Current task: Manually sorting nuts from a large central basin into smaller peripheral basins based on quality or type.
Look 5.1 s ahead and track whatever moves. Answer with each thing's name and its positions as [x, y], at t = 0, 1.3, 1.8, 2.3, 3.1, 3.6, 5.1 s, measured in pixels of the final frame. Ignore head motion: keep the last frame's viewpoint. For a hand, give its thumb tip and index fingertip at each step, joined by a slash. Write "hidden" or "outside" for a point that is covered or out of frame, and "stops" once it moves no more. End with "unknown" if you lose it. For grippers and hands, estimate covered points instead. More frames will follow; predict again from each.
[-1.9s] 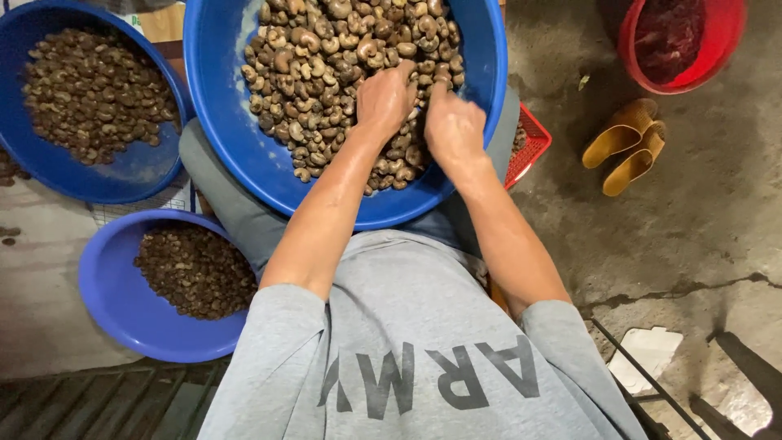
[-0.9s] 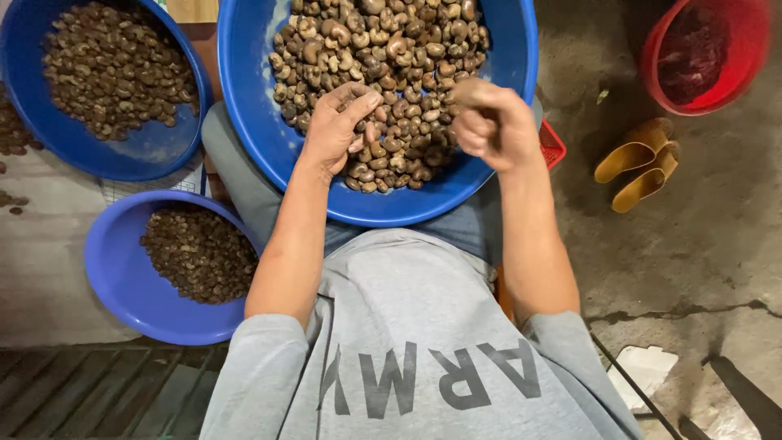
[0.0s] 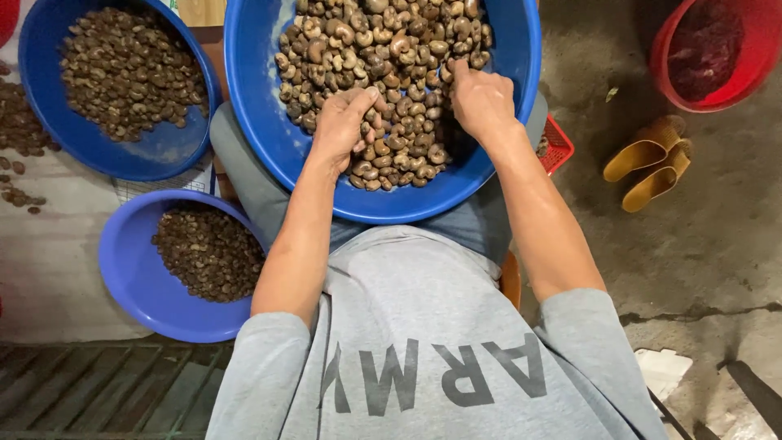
handful of brown cashew nuts: [369, 121] [370, 126] [370, 126] hidden hidden hidden [399, 132]
left hand: [372, 91]/[381, 110] [379, 104]/[389, 105] [380, 105]/[388, 106] [390, 105]/[397, 104] [426, 96]/[427, 81] [421, 106]/[410, 99] [400, 115]/[398, 105]
right hand: [462, 87]/[464, 65] [450, 97]/[451, 84] [447, 96]/[446, 93] [487, 62]/[483, 60] [511, 92]/[507, 89] [459, 96]/[453, 84] [407, 88]/[380, 109]

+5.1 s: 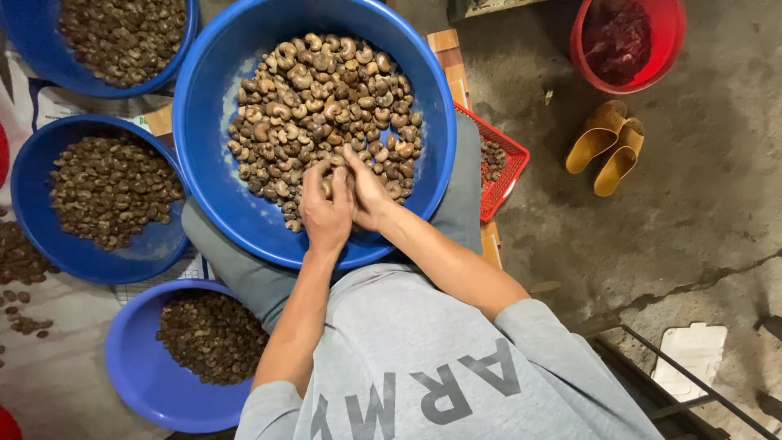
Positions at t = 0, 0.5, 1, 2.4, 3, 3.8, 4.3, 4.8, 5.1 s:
handful of brown cashew nuts: [347, 183] [345, 182] [359, 177] [493, 163] hidden hidden hidden hidden hidden
left hand: [337, 170]/[335, 162] [353, 175]/[347, 168] [347, 185]/[345, 170] [391, 153]/[391, 138] [390, 176]/[390, 161] [419, 145]/[417, 141] [414, 149]/[398, 142] [420, 162]/[413, 142] [419, 157]/[414, 130]
right hand: [348, 144]/[330, 167] [349, 137]/[323, 155] [356, 135]/[337, 148] [496, 155]/[493, 149] [494, 123]/[500, 105] [468, 131]/[471, 112] [469, 131]/[471, 114] [465, 135]/[467, 118] [463, 136]/[465, 119]

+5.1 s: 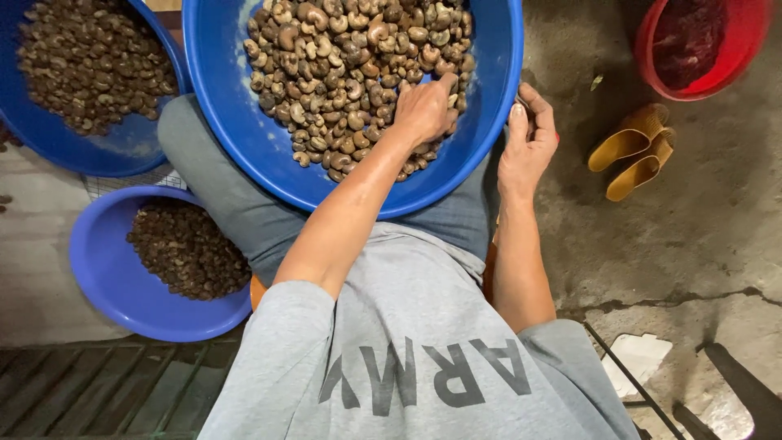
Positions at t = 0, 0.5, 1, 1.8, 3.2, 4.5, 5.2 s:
left hand: [448, 118]/[450, 84] [449, 114]/[453, 100] [426, 96]/[433, 82] [376, 157]/[373, 140] [372, 114]/[373, 100] [352, 100]/[356, 102] [374, 124]/[380, 96]
right hand: [515, 110]/[522, 90] [515, 110]/[520, 89] [526, 103]/[534, 79] [451, 89]/[451, 76] [449, 88]/[455, 93] [414, 72]/[418, 67] [496, 34]/[461, 43]

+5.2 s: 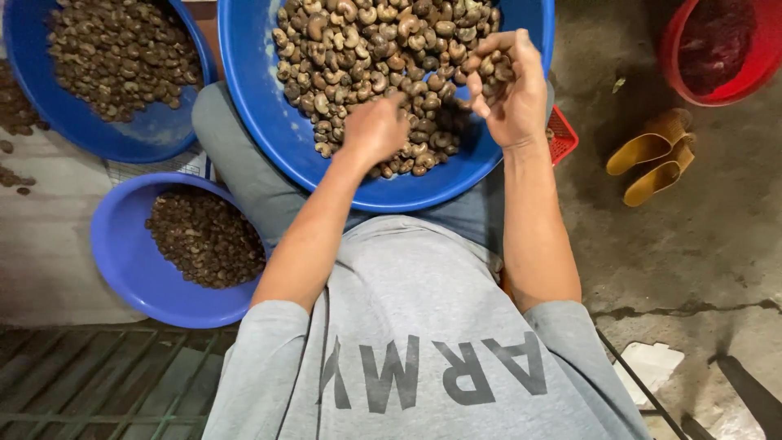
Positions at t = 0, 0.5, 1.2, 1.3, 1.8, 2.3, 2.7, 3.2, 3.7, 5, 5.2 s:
handful of brown cashew nuts: [495, 76] [457, 96] hidden hidden hidden hidden hidden [434, 65] hidden hidden hidden
handful of brown cashew nuts: hidden hidden hidden hidden hidden [310, 100] [299, 80] [319, 82] [337, 83] hidden hidden
left hand: [394, 123]/[401, 95] [366, 142]/[372, 119] [386, 163]/[399, 144] [376, 135]/[383, 132] [363, 103]/[359, 90] [300, 76]/[315, 66] [316, 72]/[322, 64] [343, 97]/[330, 78] [352, 87]/[344, 80] [343, 117]/[338, 92] [342, 117]/[340, 92]
right hand: [526, 34]/[488, 43] [450, 67]/[440, 59] [435, 97]/[429, 89] [428, 97]/[426, 93] [432, 108]/[427, 94] [412, 83]/[397, 59] [397, 75]/[401, 55] [446, 30]/[421, 40] [403, 88]/[396, 71] [392, 113]/[385, 91] [376, 102]/[366, 83]

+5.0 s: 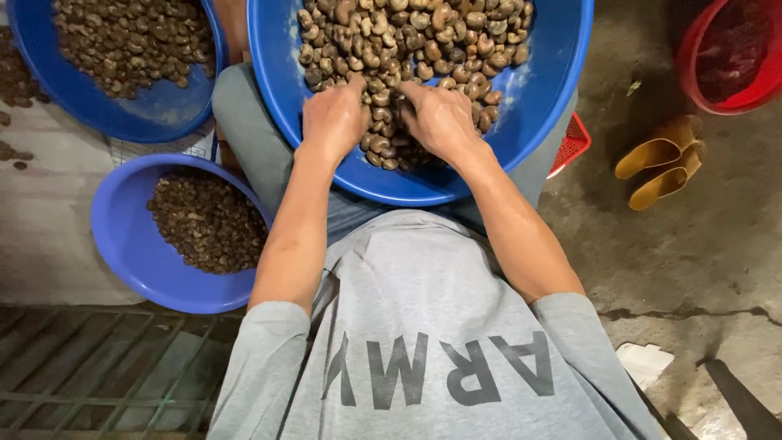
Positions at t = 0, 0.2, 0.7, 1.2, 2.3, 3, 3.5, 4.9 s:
handful of brown cashew nuts: hidden hidden hidden hidden hidden hidden [411, 115] [467, 90]
handful of brown cashew nuts: hidden hidden hidden [344, 88] [336, 97] hidden hidden [430, 134]
left hand: [358, 112]/[355, 85] [356, 111]/[356, 85] [352, 112]/[352, 108] [344, 66]/[352, 60] [334, 59]/[339, 56] [351, 101]/[347, 79] [352, 88]/[342, 75] [451, 118]/[455, 100]
right hand: [409, 110]/[404, 87] [394, 98]/[385, 77] [402, 100]/[400, 73] [404, 96]/[399, 76] [395, 95]/[377, 76] [378, 95]/[378, 88] [406, 68]/[397, 73] [509, 48]/[476, 54]

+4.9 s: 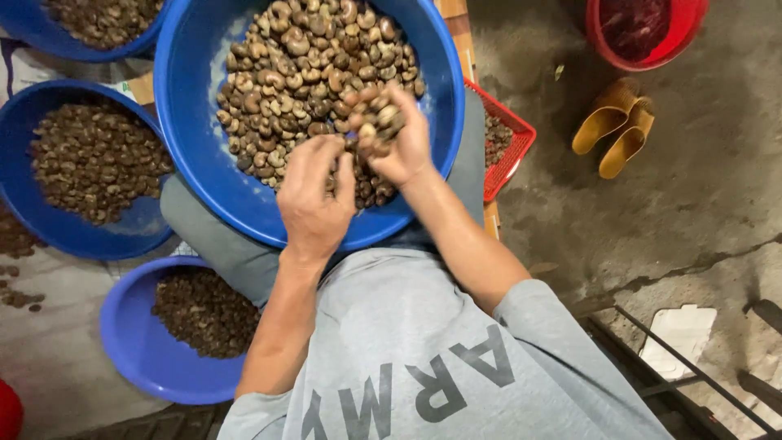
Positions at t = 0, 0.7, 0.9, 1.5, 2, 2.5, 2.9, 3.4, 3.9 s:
handful of brown cashew nuts: [376, 122] [504, 152] [504, 146] hidden hidden hidden hidden hidden hidden
left hand: [345, 155]/[343, 139] [329, 190]/[323, 178] [329, 179]/[325, 168] [351, 135]/[352, 120] [365, 165]/[364, 159] [344, 104]/[340, 90] [343, 107]/[339, 109] [287, 126]/[297, 130] [317, 112]/[300, 82]
right hand: [397, 78]/[371, 92] [519, 136]/[504, 136] [518, 128]/[509, 137] [504, 102]/[504, 87] [373, 107]/[368, 98] [384, 104]/[371, 77] [374, 110]/[370, 79] [372, 71]/[363, 49] [362, 97]/[356, 73]

